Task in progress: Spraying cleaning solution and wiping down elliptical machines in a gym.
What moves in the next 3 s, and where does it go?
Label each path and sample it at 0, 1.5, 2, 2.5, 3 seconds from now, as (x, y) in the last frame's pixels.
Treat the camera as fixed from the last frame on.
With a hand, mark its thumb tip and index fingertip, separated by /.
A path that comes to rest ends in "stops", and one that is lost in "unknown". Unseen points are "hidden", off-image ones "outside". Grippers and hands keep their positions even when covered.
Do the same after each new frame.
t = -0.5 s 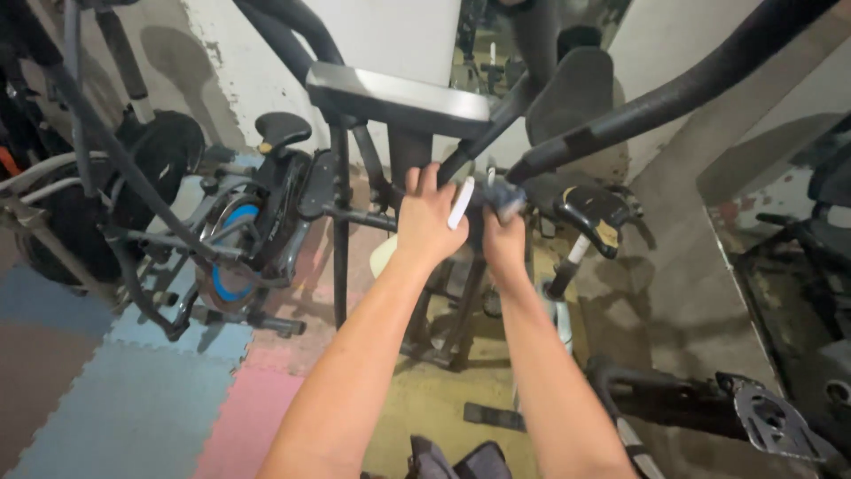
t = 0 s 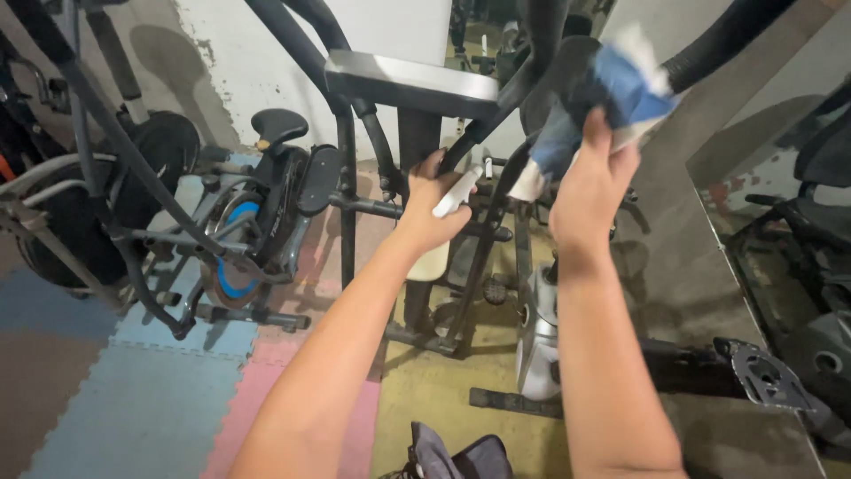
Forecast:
spray bottle with white trigger head: (436, 233) (448, 188) (438, 190) stops
blue, white and yellow cleaning cloth: (605, 100) (513, 89) (536, 131) (502, 144) (556, 19)
left hand: (462, 209)/(470, 188) (477, 144)/(471, 80) (475, 150)/(472, 78) (477, 152)/(475, 76) (478, 155)/(484, 74)
right hand: (599, 114)/(594, 99) (490, 88)/(507, 71) (502, 152)/(512, 134) (493, 185)/(492, 150) (551, 35)/outside

